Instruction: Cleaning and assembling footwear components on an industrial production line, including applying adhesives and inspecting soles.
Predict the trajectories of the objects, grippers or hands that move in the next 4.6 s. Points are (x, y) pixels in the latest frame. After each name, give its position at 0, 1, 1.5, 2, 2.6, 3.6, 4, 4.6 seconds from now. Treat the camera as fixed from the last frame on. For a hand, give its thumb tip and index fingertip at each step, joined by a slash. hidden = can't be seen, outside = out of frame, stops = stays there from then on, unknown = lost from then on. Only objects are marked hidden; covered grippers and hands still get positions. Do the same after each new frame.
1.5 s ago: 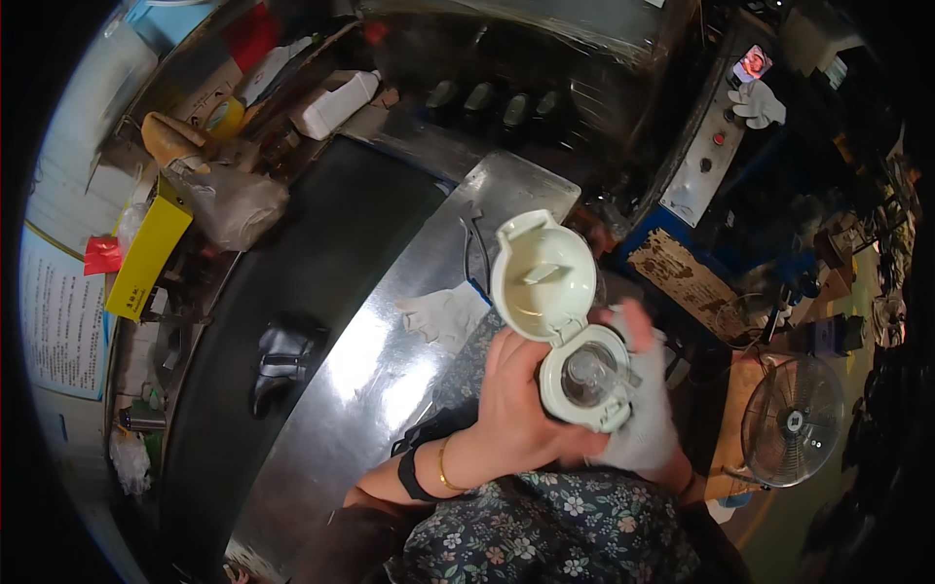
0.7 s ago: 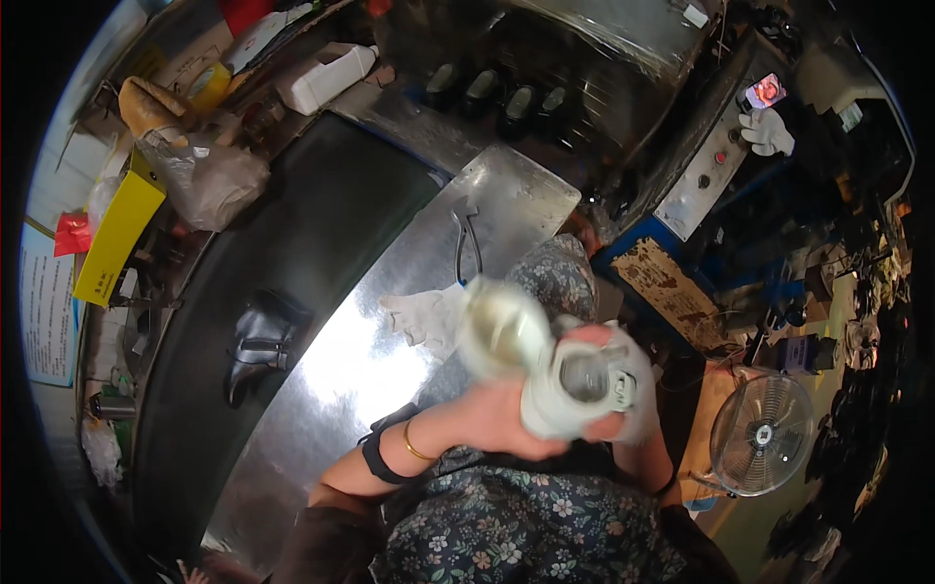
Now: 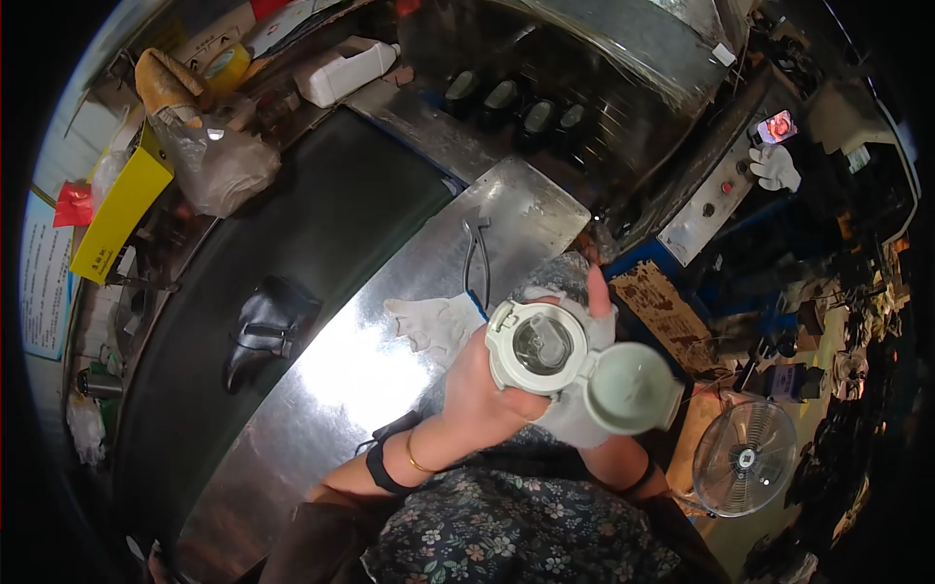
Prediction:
cream plastic drinking bottle: (523, 359) (501, 358) (464, 320) (451, 255) stops
cream flip-top bottle lid with straw: (544, 347) (558, 320) (561, 204) (529, 219) (543, 203) stops
glass jar with red lid: hidden hidden hidden hidden (280, 100) (278, 102) (307, 104) (367, 333)
left hand: (555, 389)/(536, 315) (520, 398)/(503, 315) (483, 357)/(460, 284) (470, 279)/(439, 238) (371, 263)/(360, 226) (286, 101)/(251, 102) (313, 121)/(281, 107) (414, 377)/(344, 316)
right hand: (506, 405)/(590, 275) (566, 380)/(567, 242) (568, 193)/(557, 192) (548, 202)/(560, 214) (562, 315)/(578, 287) (533, 339)/(543, 323) (532, 342)/(545, 316) (419, 369)/(413, 326)

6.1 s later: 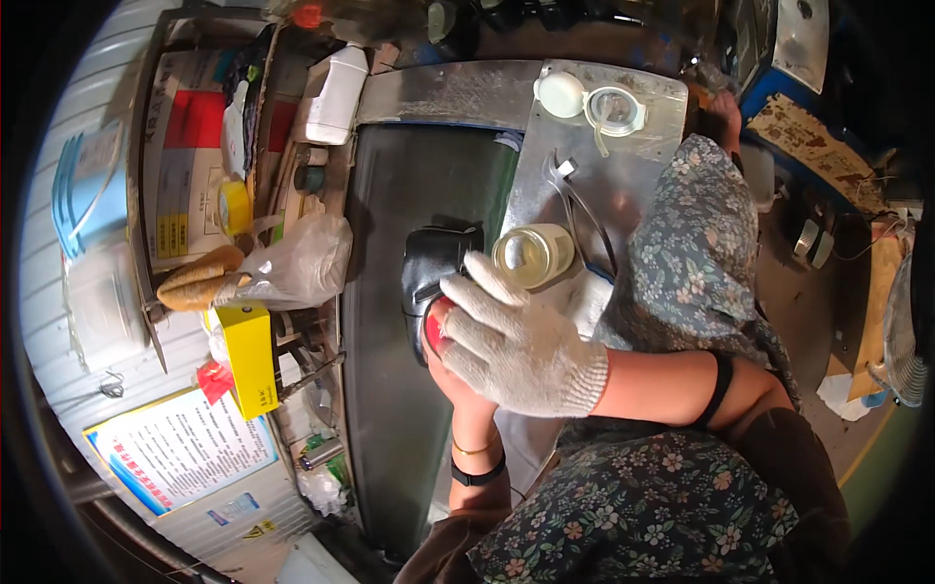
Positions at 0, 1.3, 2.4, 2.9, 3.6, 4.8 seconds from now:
glass jar with red lid: (447, 327) (467, 313) (472, 305) stops
left hand: (479, 322)/(450, 294) (454, 330)/(428, 297) (463, 323)/(425, 298) (464, 320)/(425, 296) (463, 317)/(418, 293) (466, 322)/(412, 272)
right hand: (473, 370)/(452, 343) (490, 417)/(461, 378) (490, 382)/(473, 363) (492, 379)/(476, 358) (499, 384)/(480, 358) (496, 362)/(493, 344)

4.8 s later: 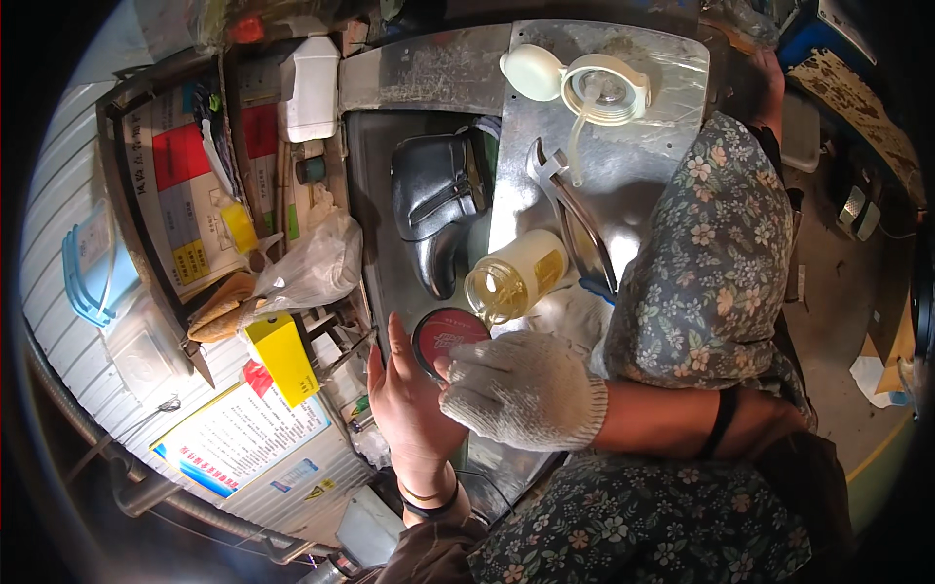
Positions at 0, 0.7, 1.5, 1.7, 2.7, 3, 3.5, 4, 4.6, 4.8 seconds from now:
cream plastic drinking bottle: (517, 276) (517, 276) (517, 276) (517, 276) (517, 276) (517, 276) (517, 276) (525, 264) (529, 249) (523, 255)
cream flip-top bottle lid with straw: (602, 91) (602, 91) (602, 91) (602, 91) (622, 46) (619, 48) (495, 164) (505, 240) (524, 222) (520, 232)
glass jar with red lid: (450, 345) (449, 342) (451, 343) (453, 344) (499, 388) (507, 374) (479, 419) stops
left hand: (446, 358)/(388, 314) (454, 355)/(390, 307) (451, 355)/(392, 309) (451, 355)/(395, 315) (534, 375)/(481, 374) (540, 388)/(494, 385) (577, 380)/(559, 359) (571, 242)/(489, 226) (576, 236)/(511, 220) (568, 237)/(510, 223)
right hand: (468, 406)/(462, 394) (470, 406)/(458, 394) (467, 398)/(459, 392) (474, 412)/(459, 397) (647, 59)/(629, 31) (639, 78)/(622, 60) (532, 230)/(511, 214) (544, 295)/(513, 281) (529, 293)/(463, 213) (525, 287)/(459, 223)

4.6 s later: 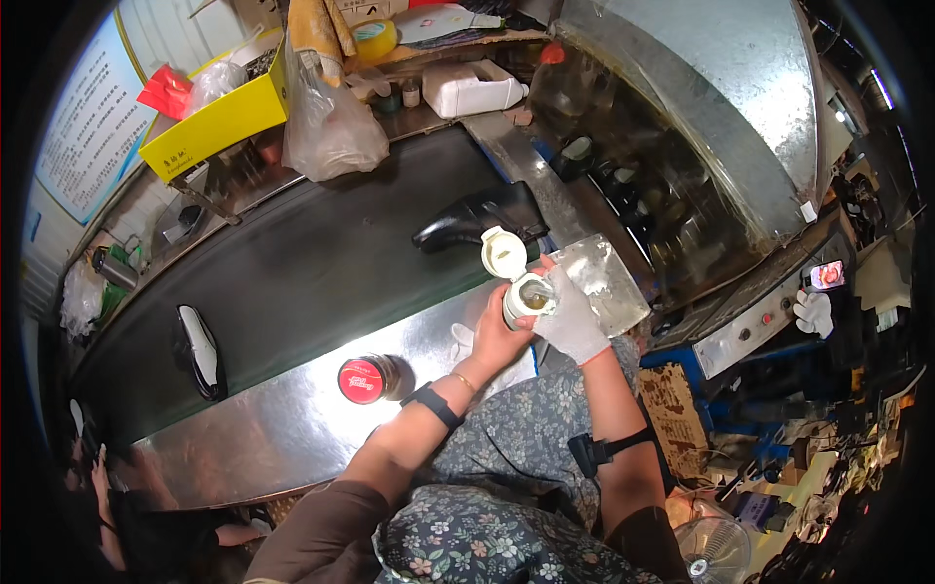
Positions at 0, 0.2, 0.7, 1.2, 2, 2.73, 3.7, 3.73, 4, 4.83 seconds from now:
left hand: (533, 326)/(506, 287) (528, 323)/(506, 287) (531, 325)/(505, 285) (531, 326)/(510, 286) (523, 326)/(504, 293) (529, 320)/(509, 288) (477, 300)/(487, 256) (470, 291)/(480, 253) (504, 282)/(509, 258) (519, 317)/(522, 261)
right hand: (515, 323)/(538, 258) (508, 320)/(541, 259) (596, 281)/(603, 272) (584, 329)/(581, 301) (531, 317)/(549, 255) (499, 310)/(537, 264) (506, 313)/(548, 267) (506, 314)/(547, 267) (514, 317)/(553, 271) (550, 354)/(574, 317)

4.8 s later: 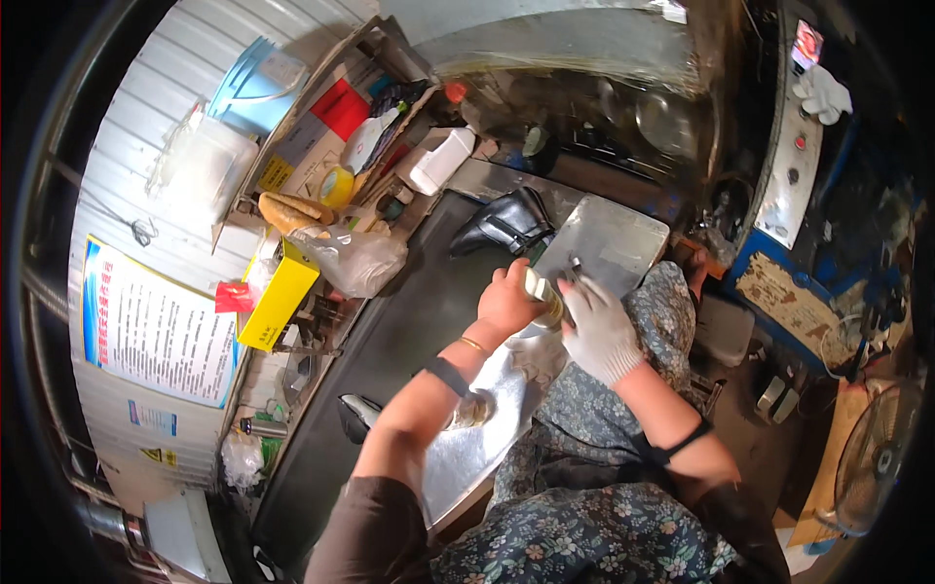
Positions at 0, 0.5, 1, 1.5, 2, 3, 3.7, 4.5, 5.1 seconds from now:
cream plastic drinking bottle: (544, 304) (431, 229) (397, 214) stops
cream flip-top bottle lid with straw: (530, 285) (403, 212) (382, 201) (375, 198) (380, 206) stops
black leather ankle boot: (505, 223) (505, 223) (505, 223) (505, 223) (517, 240) (703, 362) (640, 415) (641, 415) (636, 430)
left hand: (546, 308)/(524, 264) (420, 220)/(404, 211) (396, 212)/(376, 195) (375, 218)/(370, 192) (468, 251)/(478, 211) (595, 389)/(627, 390) (625, 403)/(611, 325) (645, 395)/(627, 330) (640, 396)/(632, 344)
right hand: (571, 325)/(566, 284) (596, 337)/(588, 322) (555, 365)/(556, 348) (549, 341)/(554, 333) (560, 343)/(564, 336) (764, 331)/(742, 288) (626, 381)/(632, 322) (650, 407)/(668, 356) (663, 393)/(655, 403)

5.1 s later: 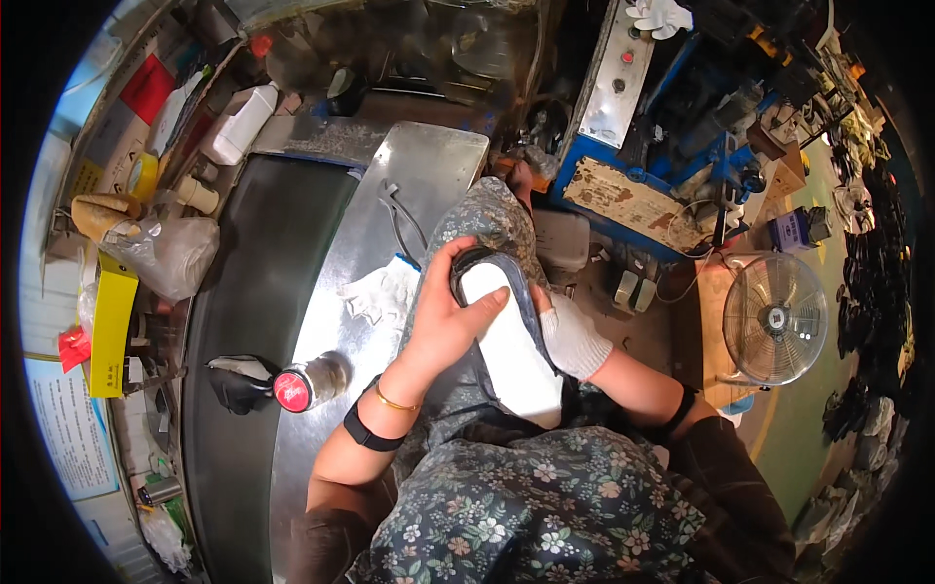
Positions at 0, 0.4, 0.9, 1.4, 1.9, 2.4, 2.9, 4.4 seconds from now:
black leather ankle boot: (507, 339) (504, 325) (474, 334) (499, 333) (493, 342) (488, 344) (593, 355) (240, 257)
left hand: (501, 295)/(475, 243) (493, 282)/(471, 233) (448, 299)/(425, 293) (425, 281)/(454, 265) (502, 282)/(510, 250) (509, 296)/(502, 243) (590, 454)/(622, 341) (265, 329)/(222, 250)
right hand: (524, 289)/(516, 305) (514, 319)/(525, 274) (476, 341)/(508, 280) (503, 353)/(529, 287) (511, 271)/(492, 262) (512, 286)/(496, 252) (626, 320)/(583, 274) (469, 201)/(460, 162)

